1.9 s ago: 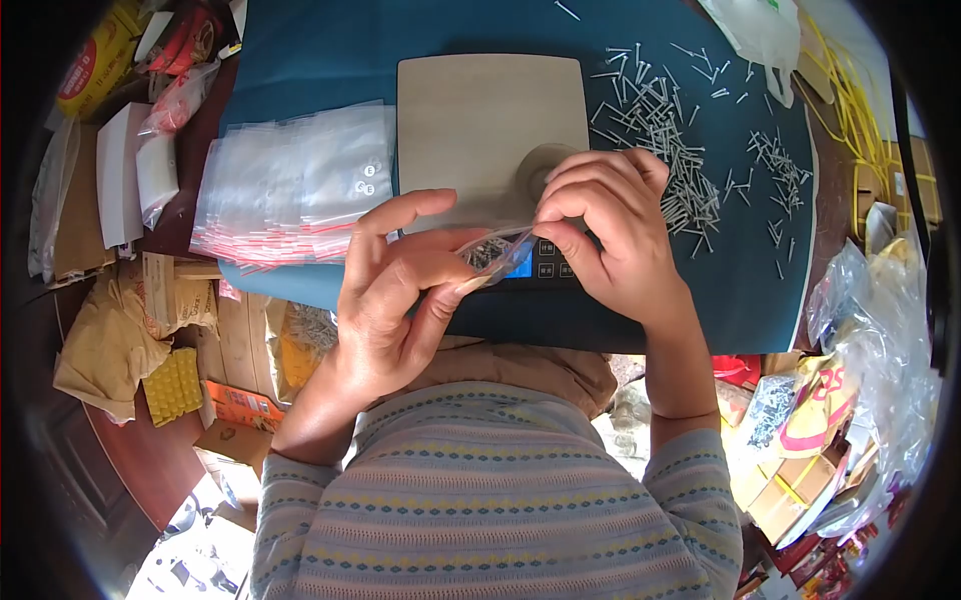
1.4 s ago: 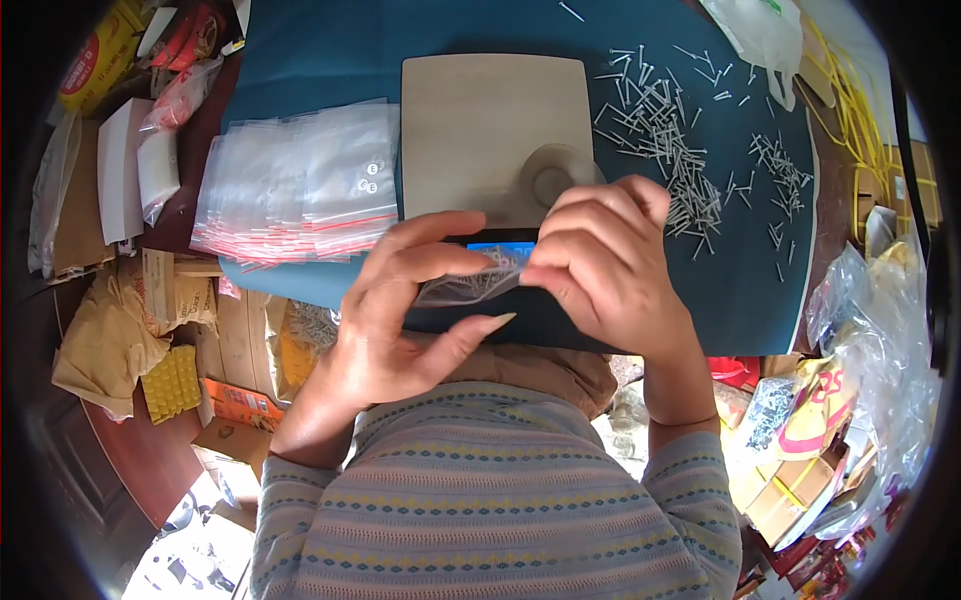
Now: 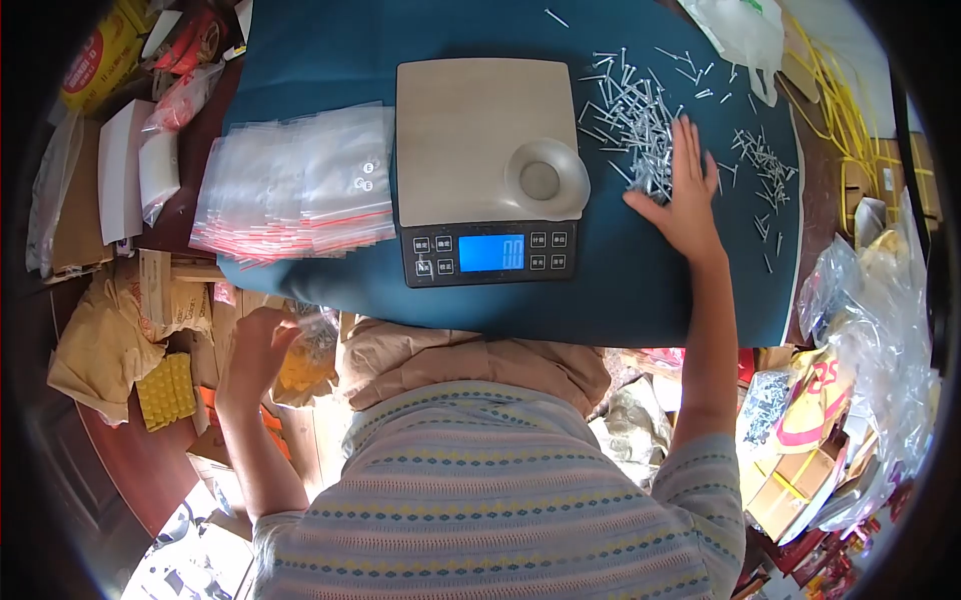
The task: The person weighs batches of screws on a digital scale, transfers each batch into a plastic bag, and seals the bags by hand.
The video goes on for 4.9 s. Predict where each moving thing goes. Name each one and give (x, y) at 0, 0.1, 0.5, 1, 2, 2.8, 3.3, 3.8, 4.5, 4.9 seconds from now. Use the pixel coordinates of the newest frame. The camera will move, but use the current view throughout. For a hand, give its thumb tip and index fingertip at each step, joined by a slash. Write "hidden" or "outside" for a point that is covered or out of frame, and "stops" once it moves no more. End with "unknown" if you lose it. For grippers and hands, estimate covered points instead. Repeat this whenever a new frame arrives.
clear zip bag: hidden hidden hidden hidden hidden (348, 200) (330, 207) (391, 300) (552, 346) (387, 263)
batch of silver screws: (649, 147) (638, 132) (640, 125) (707, 119) (542, 169) stops
left hand: (292, 331)/(289, 321) (306, 322)/(305, 309) (321, 304)/(323, 290) (338, 295)/(339, 272) (541, 220)/(525, 94) (323, 228)/(330, 214) (283, 224)/(302, 189) (409, 305)/(390, 293) (508, 381)/(506, 352) (385, 297)/(357, 305)
right hand: (625, 191)/(678, 122) (617, 165)/(649, 96) (625, 124)/(640, 104) (720, 88)/(705, 82) (708, 95)/(694, 147) (591, 161)/(596, 135) (608, 148)/(615, 131) (615, 170)/(612, 131) (548, 300)/(558, 301) (617, 172)/(626, 127)

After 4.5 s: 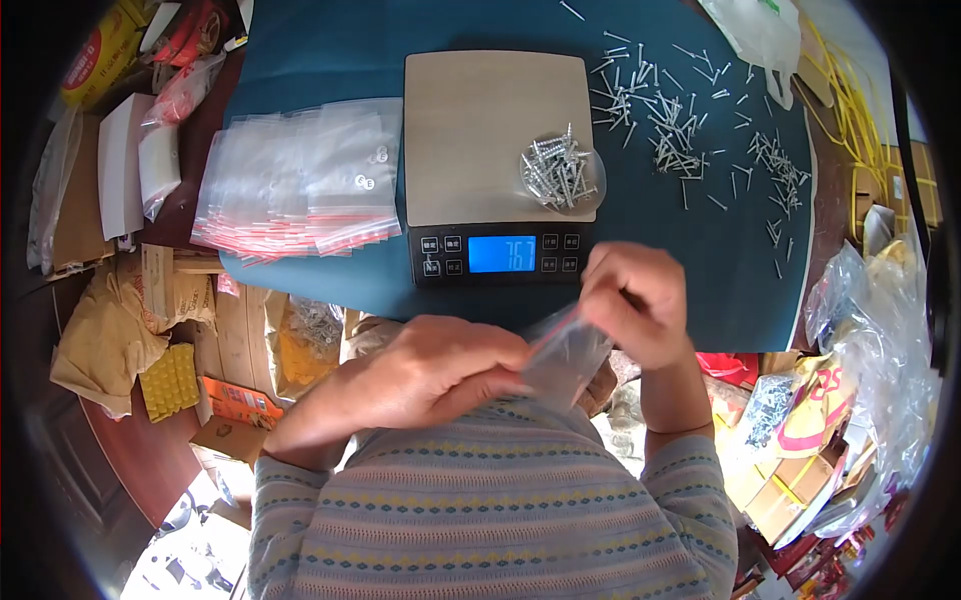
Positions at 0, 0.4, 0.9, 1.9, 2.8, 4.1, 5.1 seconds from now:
small clear plastic cup: (562, 174) (562, 174) (562, 174) (548, 166) (548, 156) stops
clear zip bag: (565, 357) (395, 268) (459, 282) (483, 239) (499, 290) (320, 316) (322, 307)
batch of silver screws: (557, 171) (557, 171) (557, 171) (479, 245) (494, 289) hidden hidden
batch of silver screws: hidden hidden hidden hidden hidden (674, 97) (669, 121)
left hand: (518, 390)/(517, 362) (393, 304)/(363, 311) (454, 313)/(449, 297) (465, 275)/(470, 265) (452, 287)/(445, 278) (327, 338)/(320, 338) (342, 333)/(331, 328)
right hand: (562, 311)/(572, 311) (634, 175)/(645, 129) (526, 227)/(568, 95) (543, 211)/(557, 133) (525, 315)/(580, 300) (666, 95)/(668, 82) (656, 133)/(679, 105)

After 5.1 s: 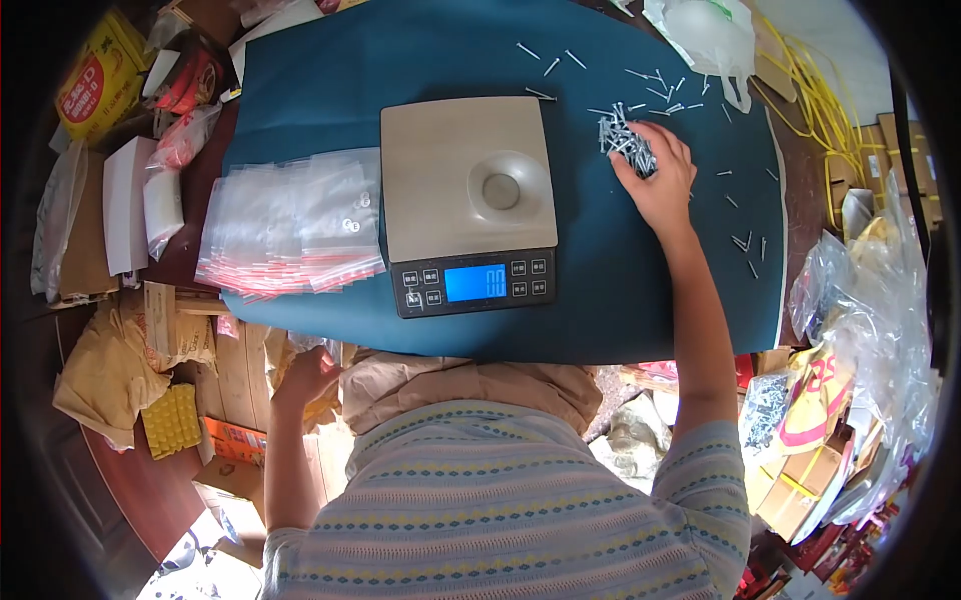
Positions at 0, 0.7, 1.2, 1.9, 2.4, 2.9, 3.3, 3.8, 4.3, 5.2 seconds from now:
clear zip bag: hidden hidden hidden hidden (347, 218) (348, 229) (344, 231) (345, 252) (380, 284) (504, 391)
batch of silver screws: (628, 144) (650, 164) (591, 144) (494, 191) stops
single silver screw: hidden hidden hidden (500, 139) (453, 142) (453, 142) (453, 142) (453, 142) (446, 142) hidden
left hand: (338, 369)/(328, 364) (344, 368)/(335, 356) (359, 352)/(354, 343) (362, 343)/(357, 333) (340, 279)/(350, 244) (322, 267)/(325, 256) (323, 268)/(318, 255) (315, 285)/(327, 253) (344, 315)/(361, 280) (498, 439)/(500, 422)
right hand: (614, 157)/(633, 127) (667, 126)/(661, 116) (591, 91)/(563, 100) (506, 171)/(494, 155) (651, 146)/(623, 139) (572, 151)/(537, 132) (535, 118)/(512, 112) (522, 156)/(486, 140) (441, 147)/(465, 135) (524, 422)/(552, 394)

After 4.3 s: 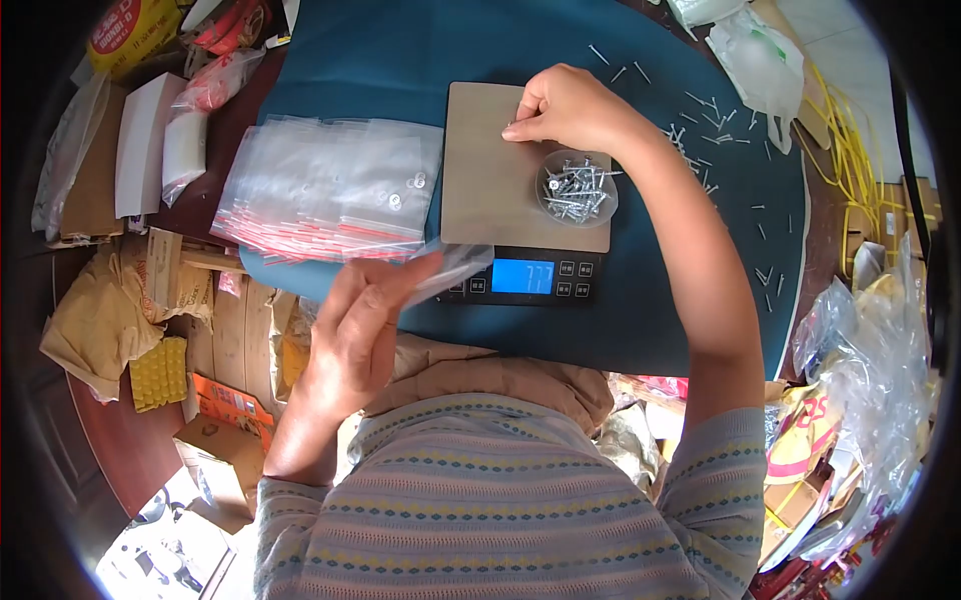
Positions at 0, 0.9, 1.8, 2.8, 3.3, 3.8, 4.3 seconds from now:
small clear plastic cup: (575, 189) (575, 189) (575, 189) (578, 262) (568, 207) stops
clear zip bag: (447, 267) (564, 393) (510, 315) (532, 274) (527, 259) (506, 300) (461, 298)
batch of silver screws: (575, 189) (575, 189) (575, 189) (530, 273) (522, 262) hidden hidden
left hand: (394, 294)/(427, 260) (540, 439)/(551, 423) (500, 360)/(500, 346) (519, 313)/(547, 298) (503, 286)/(505, 276) (517, 309)/(518, 297) (391, 336)/(392, 326)
right hand: (508, 133)/(532, 126) (575, 425)/(602, 400) (555, 241)/(569, 130) (597, 283)/(556, 220) (560, 252)/(571, 215) (514, 309)/(549, 300) (624, 264)/(629, 230)

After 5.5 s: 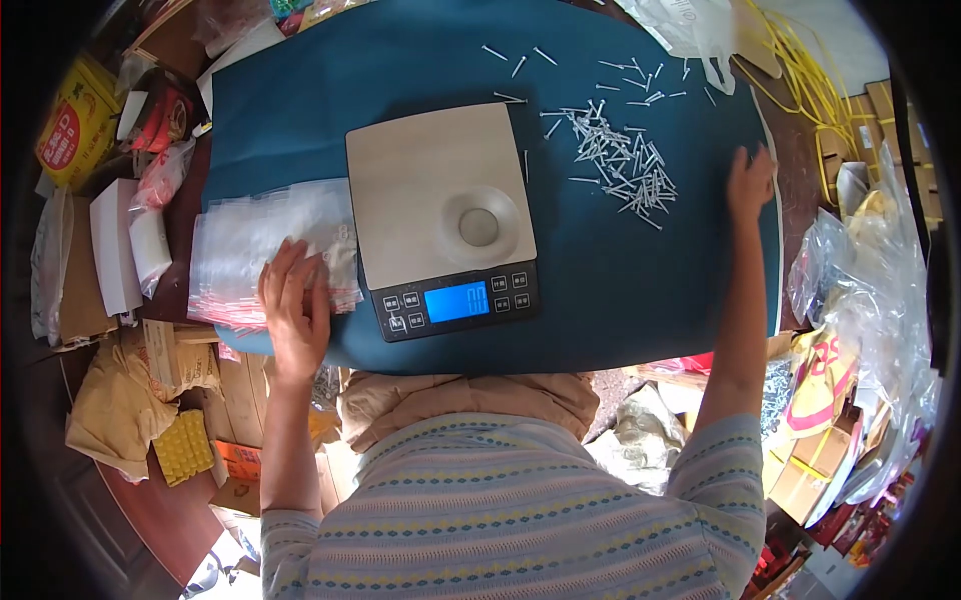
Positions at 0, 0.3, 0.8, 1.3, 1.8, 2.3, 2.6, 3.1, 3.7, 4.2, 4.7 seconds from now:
batch of silver screws: (623, 160) (623, 160) (623, 160) (623, 160) (623, 160) (623, 160) (623, 160) (577, 135) (585, 128) (628, 170) (635, 175)
right hand: (742, 149)/(762, 142) (710, 113)/(721, 97) (639, 70)/(629, 61) (523, 78)/(507, 47) (559, 138)/(540, 118) (534, 156)/(523, 113) (520, 136)/(485, 104) (562, 176)/(559, 157) (582, 152)/(586, 118) (614, 134)/(617, 115) (617, 175)/(628, 150)

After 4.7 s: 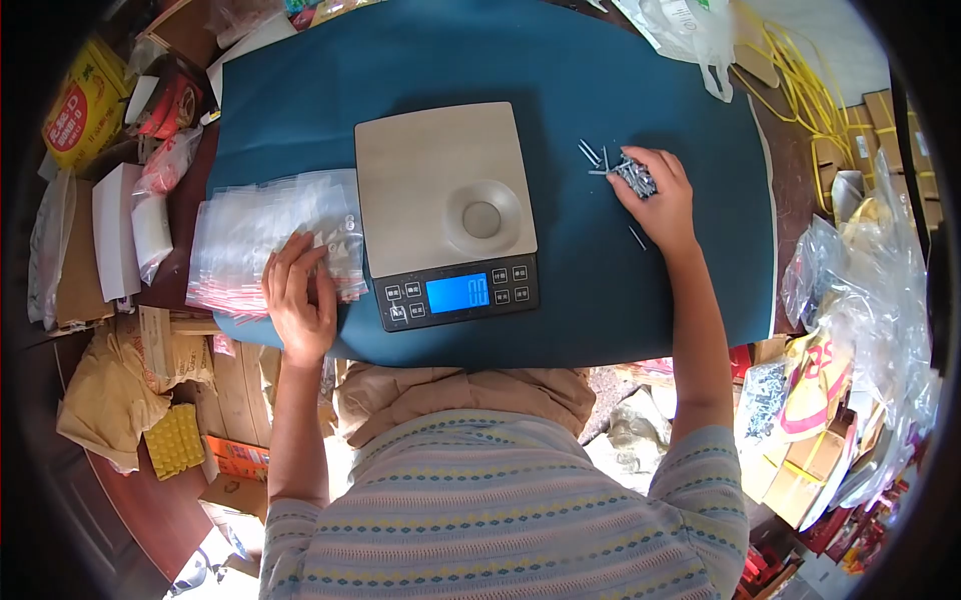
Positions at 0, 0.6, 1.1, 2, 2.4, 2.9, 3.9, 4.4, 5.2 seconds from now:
small clear plastic cup: (482, 219) (482, 219) (485, 211) (486, 199) (486, 199) (486, 199) (486, 199) (486, 199) (483, 209)
clear zip bag: hidden hidden hidden (330, 244) (330, 244) (327, 252) (433, 358) (520, 357) (440, 298)
batch of silver screws: (634, 175) (646, 150) (511, 176) (486, 197) (486, 197) (486, 197) (486, 197) (486, 197) (483, 205)
left hand: (315, 273)/(320, 251) (347, 268)/(326, 233) (500, 233)/(461, 140) (325, 288)/(324, 256) (314, 286)/(319, 268) (306, 284)/(299, 262) (436, 379)/(422, 347) (475, 371)/(455, 366) (437, 321)/(440, 306)
right hand: (616, 176)/(627, 152) (653, 103)/(638, 110) (542, 102)/(502, 129) (626, 155)/(625, 163) (623, 164)/(615, 161) (588, 172)/(587, 149) (525, 135)/(524, 137) (515, 267)/(532, 277) (480, 247)/(487, 168)

